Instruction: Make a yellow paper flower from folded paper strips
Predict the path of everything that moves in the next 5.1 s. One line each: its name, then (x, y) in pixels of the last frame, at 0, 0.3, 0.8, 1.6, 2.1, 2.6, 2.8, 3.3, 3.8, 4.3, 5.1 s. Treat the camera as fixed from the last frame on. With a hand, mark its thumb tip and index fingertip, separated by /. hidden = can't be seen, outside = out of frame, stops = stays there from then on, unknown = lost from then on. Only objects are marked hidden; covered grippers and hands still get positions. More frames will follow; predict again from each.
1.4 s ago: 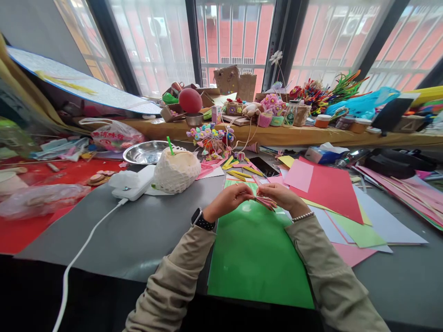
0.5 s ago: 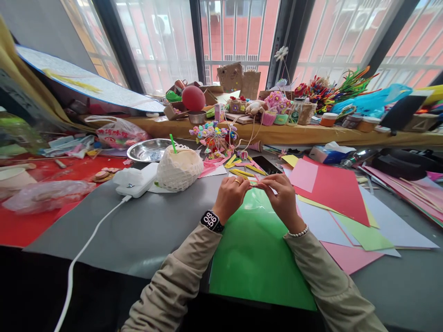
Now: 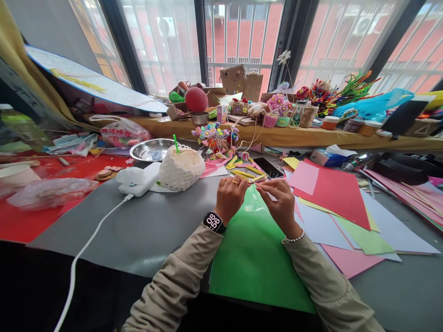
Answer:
bundle of folded yellow paper strips: (252, 181) (252, 181) (251, 181) (254, 183) (254, 180) (249, 175) (251, 178) (253, 180) (253, 183) (253, 185) (255, 192)
left hand: (250, 186)/(247, 183) (250, 186)/(247, 183) (248, 184)/(244, 184) (250, 183)/(251, 190) (250, 183)/(253, 187) (244, 179)/(245, 182) (246, 180)/(247, 183) (248, 181)/(249, 186) (249, 182)/(247, 187) (248, 184)/(250, 189) (251, 192)/(252, 196)
right hand: (260, 189)/(255, 185) (260, 188)/(256, 186) (260, 187)/(258, 189) (257, 190)/(254, 190) (258, 190)/(255, 187) (260, 189)/(257, 185) (257, 189)/(256, 190) (254, 193)/(255, 195) (254, 195)/(255, 196) (253, 195)/(254, 196) (257, 192)/(257, 193)

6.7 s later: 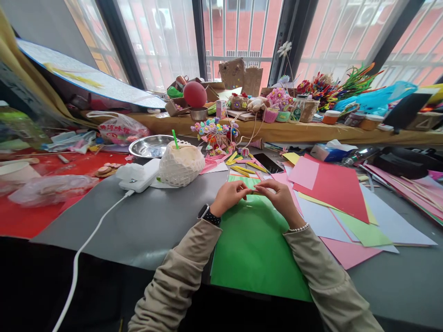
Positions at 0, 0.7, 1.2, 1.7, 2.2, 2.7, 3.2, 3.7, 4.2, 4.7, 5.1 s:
bundle of folded yellow paper strips: (253, 191) (250, 178) (256, 182) (256, 180) (256, 180) (256, 182) (257, 184) (257, 192) (262, 182) (262, 185) (263, 185)
left hand: (252, 190)/(249, 193) (245, 182)/(246, 177) (249, 187)/(256, 181) (252, 185)/(253, 180) (250, 181)/(252, 179) (252, 180)/(250, 180) (252, 183)/(250, 189) (253, 190)/(250, 196) (256, 183)/(252, 184) (257, 188)/(253, 183) (258, 187)/(252, 186)

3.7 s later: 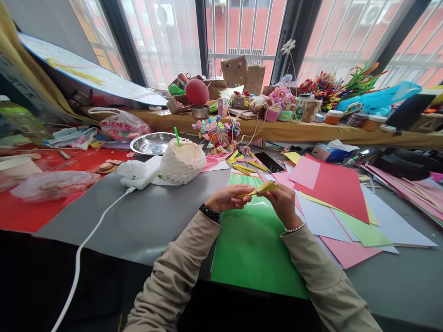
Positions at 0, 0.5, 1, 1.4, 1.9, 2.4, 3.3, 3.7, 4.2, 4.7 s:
bundle of folded yellow paper strips: (258, 190) (263, 180) (263, 183) (264, 184) (264, 184) (258, 176) (256, 182) stops
left hand: (253, 189)/(251, 194) (257, 182)/(253, 182) (258, 186)/(254, 182) (259, 186)/(253, 185) (260, 185)/(254, 185) (251, 181)/(250, 176) (255, 186)/(255, 182) (255, 187)/(254, 183) (255, 186)/(253, 182) (255, 183)/(250, 180)
right hand: (260, 190)/(258, 193) (260, 185)/(259, 187) (259, 187)/(259, 183) (259, 189)/(258, 185) (258, 188)/(258, 185) (261, 185)/(267, 169) (262, 186)/(260, 183) stops

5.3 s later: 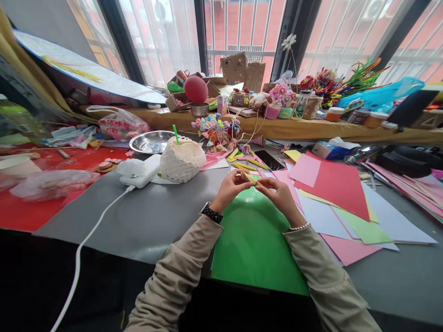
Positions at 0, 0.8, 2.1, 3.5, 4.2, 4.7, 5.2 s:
left hand: (255, 185)/(250, 175) (256, 185)/(247, 185) (257, 185)/(249, 177) (256, 184)/(245, 171) (257, 184)/(244, 172) (260, 186)/(260, 181) (256, 181)/(259, 181)
right hand: (256, 187)/(256, 183) (252, 191)/(254, 190) (253, 189)/(255, 186) (257, 185)/(255, 188) (257, 185)/(255, 188) (262, 180)/(255, 186) (262, 180)/(250, 184)

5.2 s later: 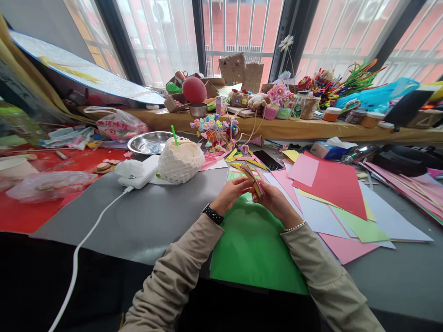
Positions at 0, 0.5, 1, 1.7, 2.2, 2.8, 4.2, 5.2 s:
left hand: (254, 181)/(257, 181) (250, 179)/(252, 178) (250, 179)/(250, 181) (245, 174)/(245, 174) (246, 175)/(243, 171) (243, 187)/(242, 184) (243, 182)/(242, 177) (241, 169)/(243, 166)
right hand: (260, 180)/(248, 184) (255, 186)/(251, 189) (254, 186)/(250, 192) (252, 189)/(252, 184) (256, 185)/(255, 181) (258, 191)/(258, 187) (260, 185)/(259, 184) (268, 186)/(265, 185)

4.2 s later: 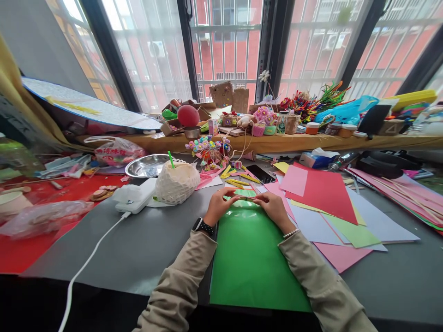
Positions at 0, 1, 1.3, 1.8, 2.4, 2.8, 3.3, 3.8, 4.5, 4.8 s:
left hand: (239, 198)/(237, 192) (236, 185)/(237, 182) (242, 175)/(238, 176) (241, 177)/(239, 174) (235, 166)/(233, 168) (250, 194)/(247, 198) (235, 204)/(235, 199) (240, 199)/(238, 195) (238, 187)/(234, 182) (234, 183)/(236, 180)
right hand: (255, 200)/(254, 199) (263, 200)/(261, 198) (262, 192)/(260, 192) (261, 194)/(259, 195) (261, 191)/(259, 189) (259, 192)/(257, 190) (259, 201)/(258, 204) (261, 196)/(263, 202) (250, 214)/(264, 216) (250, 206)/(259, 215)

